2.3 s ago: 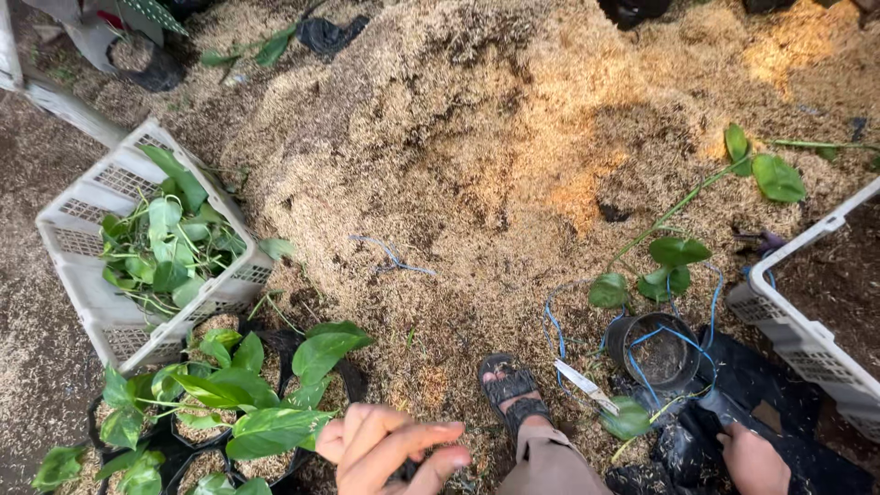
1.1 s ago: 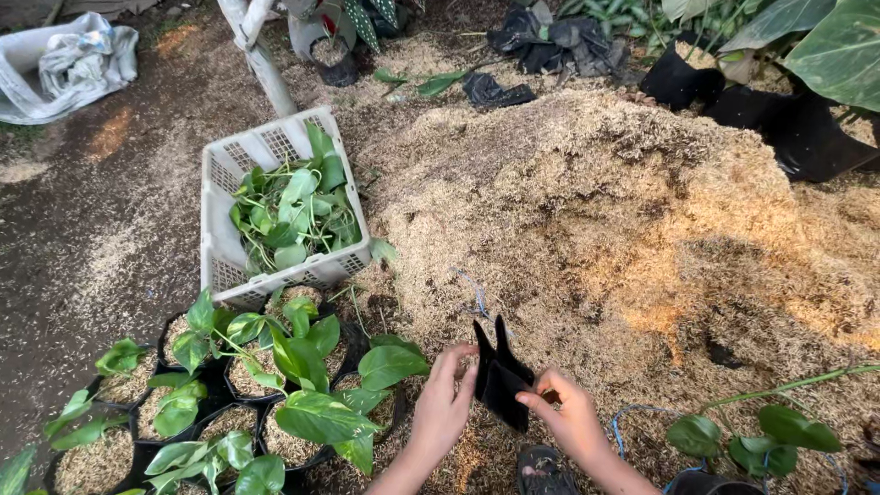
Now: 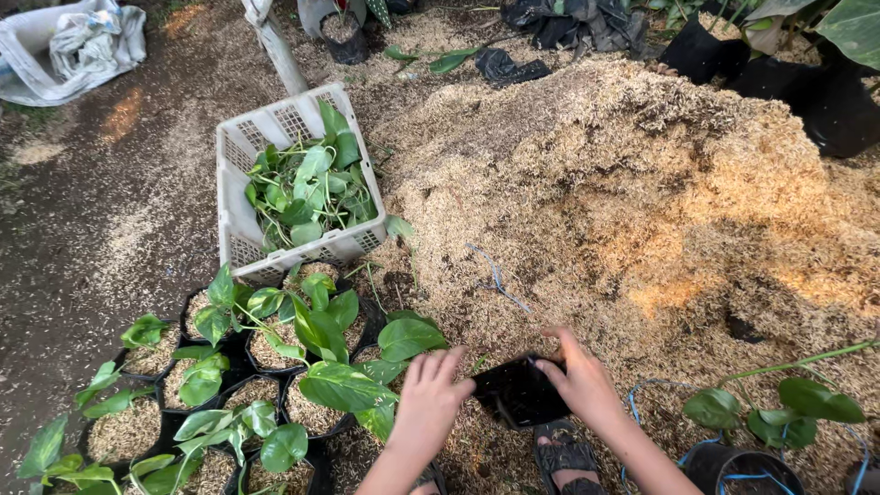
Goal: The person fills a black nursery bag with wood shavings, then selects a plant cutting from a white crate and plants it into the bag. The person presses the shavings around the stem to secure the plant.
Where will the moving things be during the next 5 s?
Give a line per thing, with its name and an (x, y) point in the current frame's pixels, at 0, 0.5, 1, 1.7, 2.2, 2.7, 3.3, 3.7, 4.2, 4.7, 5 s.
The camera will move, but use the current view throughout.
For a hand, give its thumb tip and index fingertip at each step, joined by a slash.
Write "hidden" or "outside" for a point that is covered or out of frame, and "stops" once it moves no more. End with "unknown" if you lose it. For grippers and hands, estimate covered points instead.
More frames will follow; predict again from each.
black plastic nursery bag: (520, 393) (499, 404) (502, 392) (510, 418) (522, 405) (489, 356) (508, 406) (507, 410) (493, 397) (525, 410) (518, 412)
left hand: (461, 396)/(464, 385) (464, 399)/(463, 381) (447, 404)/(461, 366) (485, 381)/(486, 380) (507, 384)/(493, 404) (466, 355)/(472, 363) (484, 371)/(482, 372) (470, 359)/(480, 379) (477, 376)/(481, 408) (490, 412)/(491, 411) (491, 392)/(482, 413)
right hand: (541, 369)/(544, 333) (524, 385)/(525, 366) (540, 366)/(532, 368) (522, 380)/(523, 374) (551, 361)/(541, 369) (560, 348)/(537, 362) (543, 374)/(532, 376) (557, 388)/(537, 376) (534, 383)/(519, 378) (552, 367)/(544, 371) (549, 362)/(540, 364)

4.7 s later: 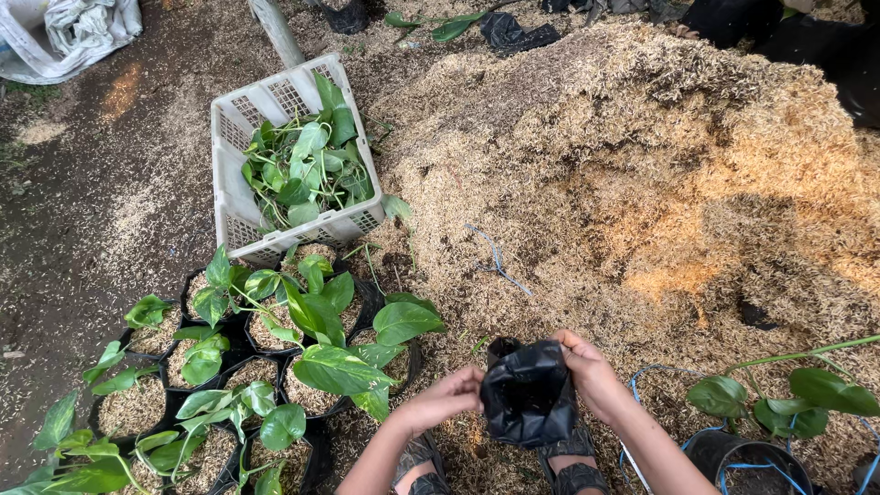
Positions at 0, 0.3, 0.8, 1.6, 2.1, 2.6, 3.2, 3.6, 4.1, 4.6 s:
black plastic nursery bag: (527, 393) (519, 396) (513, 357) (515, 402) (515, 418) (494, 378) (510, 387) (502, 394) (500, 418) (481, 395)
left hand: (490, 396)/(491, 395) (491, 376)/(482, 396) (496, 380)/(496, 396) (480, 371)/(491, 366) (481, 373)/(493, 392) (468, 364)/(472, 378) (476, 374)/(489, 378) (447, 366)/(454, 391) (482, 375)/(496, 390) (459, 359)/(475, 367)
right hand: (556, 350)/(547, 354) (553, 345)/(544, 347) (555, 345)/(548, 347) (540, 354)/(534, 342) (534, 368)/(526, 370) (532, 369)/(532, 362) (548, 349)/(538, 353) (557, 362)/(545, 371) (523, 385)/(524, 398) (518, 391)/(514, 398)

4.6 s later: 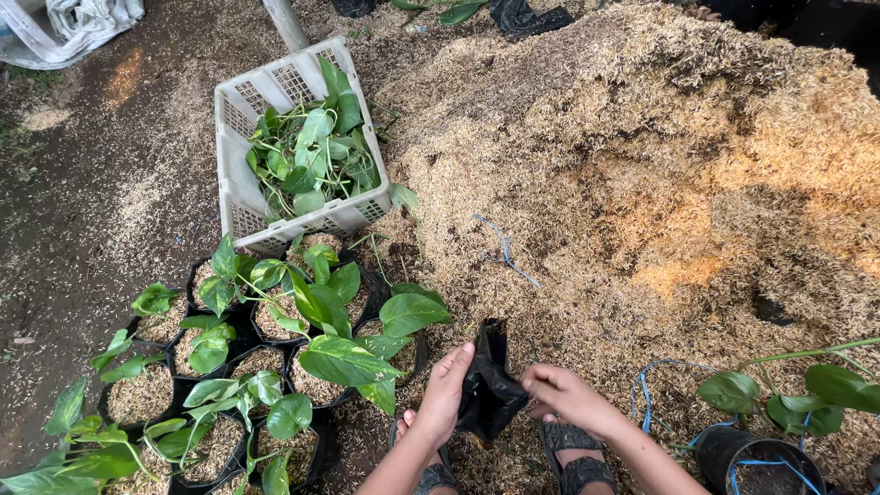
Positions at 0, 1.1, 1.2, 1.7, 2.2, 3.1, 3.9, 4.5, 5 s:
black plastic nursery bag: (488, 385) (493, 392) (492, 383) (499, 393) (502, 393) (508, 378) (507, 379) (513, 397) (510, 372)
left hand: (467, 350)/(483, 357) (462, 345)/(476, 359) (457, 342)/(472, 354) (471, 350)/(487, 365) (464, 346)/(477, 359) (469, 334)/(481, 345) (464, 349)/(470, 338) (482, 360)/(489, 347) (460, 354)/(471, 337)
right hand: (525, 382)/(521, 388) (544, 361)/(533, 367) (546, 357)/(537, 351) (549, 365)/(538, 360) (554, 369)/(544, 351) (551, 365)/(553, 341) (546, 363)/(553, 351) (535, 359)/(536, 340) (538, 350)/(543, 336)

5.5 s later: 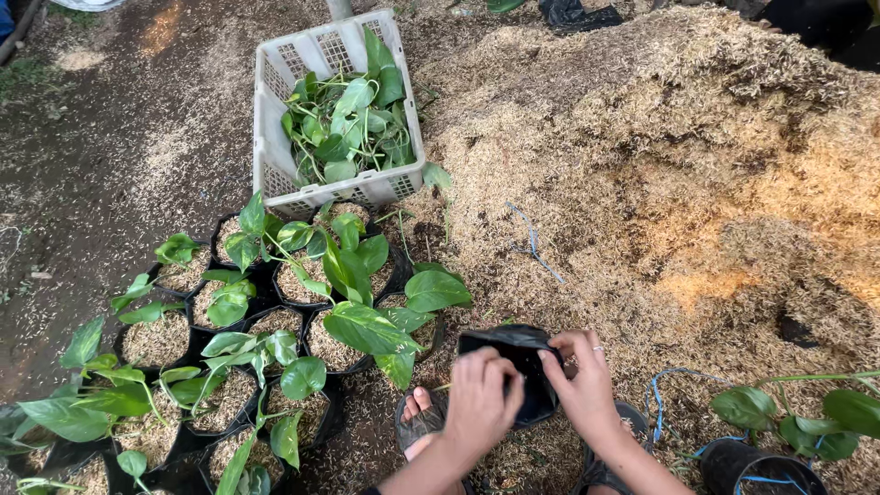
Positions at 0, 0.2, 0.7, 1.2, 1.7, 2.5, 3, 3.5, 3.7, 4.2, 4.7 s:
black plastic nursery bag: (514, 368) (518, 358) (510, 345) (534, 385) (515, 351) (522, 339) (557, 378) (540, 304) (534, 301) (517, 311) (531, 354)
left hand: (522, 373)/(510, 360) (501, 348)/(517, 353) (513, 355)/(516, 379) (520, 352)/(539, 363) (483, 327)/(506, 329) (493, 337)/(503, 341) (539, 365)/(515, 341) (483, 284)/(481, 282) (486, 295)/(483, 284) (472, 296)/(470, 291) (493, 318)/(498, 310)
right hand: (541, 357)/(551, 344) (520, 380)/(531, 363) (542, 362)/(545, 361) (561, 351)/(556, 347) (558, 362)/(559, 345) (549, 377)/(565, 353) (586, 348)/(588, 329) (583, 285)/(566, 258) (564, 274)/(542, 243) (547, 295)/(554, 275) (545, 311)/(541, 301)

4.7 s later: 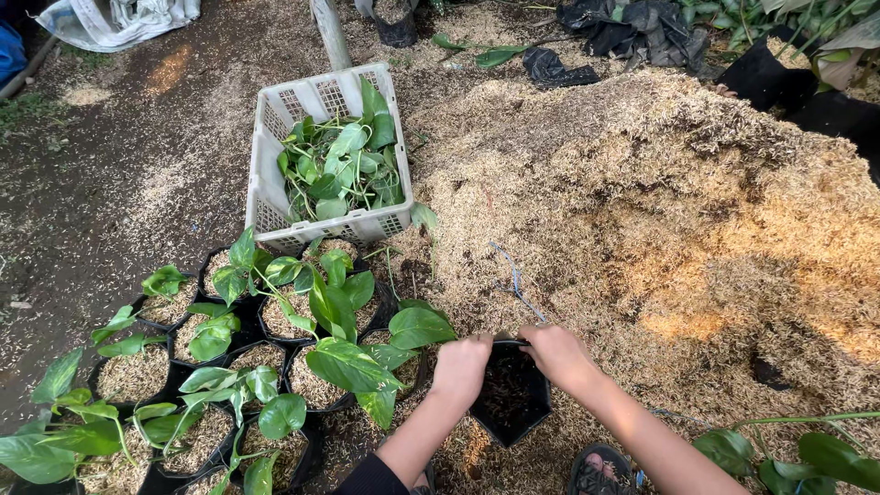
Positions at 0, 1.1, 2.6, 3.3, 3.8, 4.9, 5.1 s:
black plastic nursery bag: (510, 392) (512, 367) (523, 380) (546, 376) (546, 379) stops
left hand: (474, 354)/(479, 346) (500, 404)/(502, 389) (496, 402)/(498, 404) (508, 402)/(517, 400) (508, 409)/(527, 405) (511, 405)/(520, 405) (507, 410)/(520, 408)
right hand: (524, 349)/(521, 339) (533, 336)/(542, 332) (553, 354)/(560, 357) (745, 312)/(766, 272) (658, 333)/(657, 310) (551, 393)/(549, 359) (575, 330)/(568, 322)

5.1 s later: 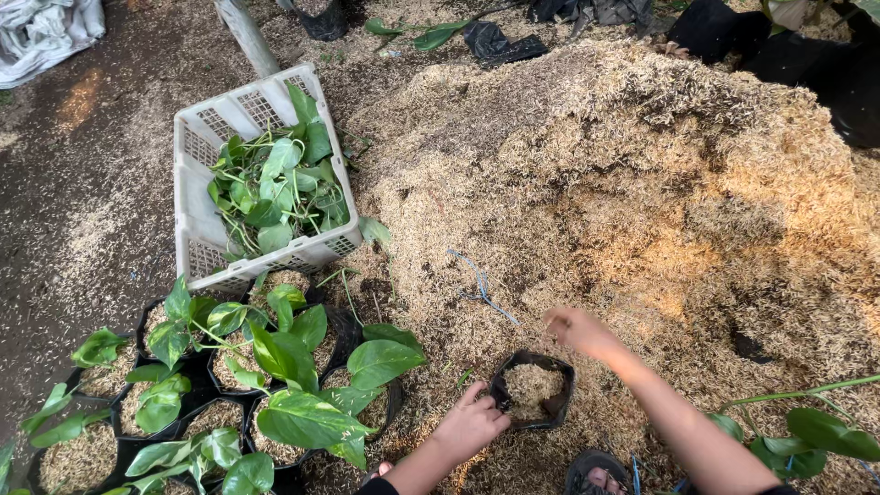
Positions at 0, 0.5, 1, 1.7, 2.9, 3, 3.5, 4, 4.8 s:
left hand: (489, 427)/(503, 423) (493, 438)/(496, 439) (500, 442)/(499, 433) (487, 430)/(499, 429) (483, 413)/(517, 398) (484, 412)/(510, 391) (481, 401)/(499, 384) (477, 407)/(498, 379) (491, 417)/(507, 385)
right hand: (550, 332)/(543, 323) (575, 286)/(597, 238) (579, 389)/(556, 356) (517, 396)/(522, 363) (575, 418)/(581, 383) (582, 401)/(588, 376) (535, 414)/(516, 378) (574, 351)/(562, 347) (582, 408)/(570, 380)

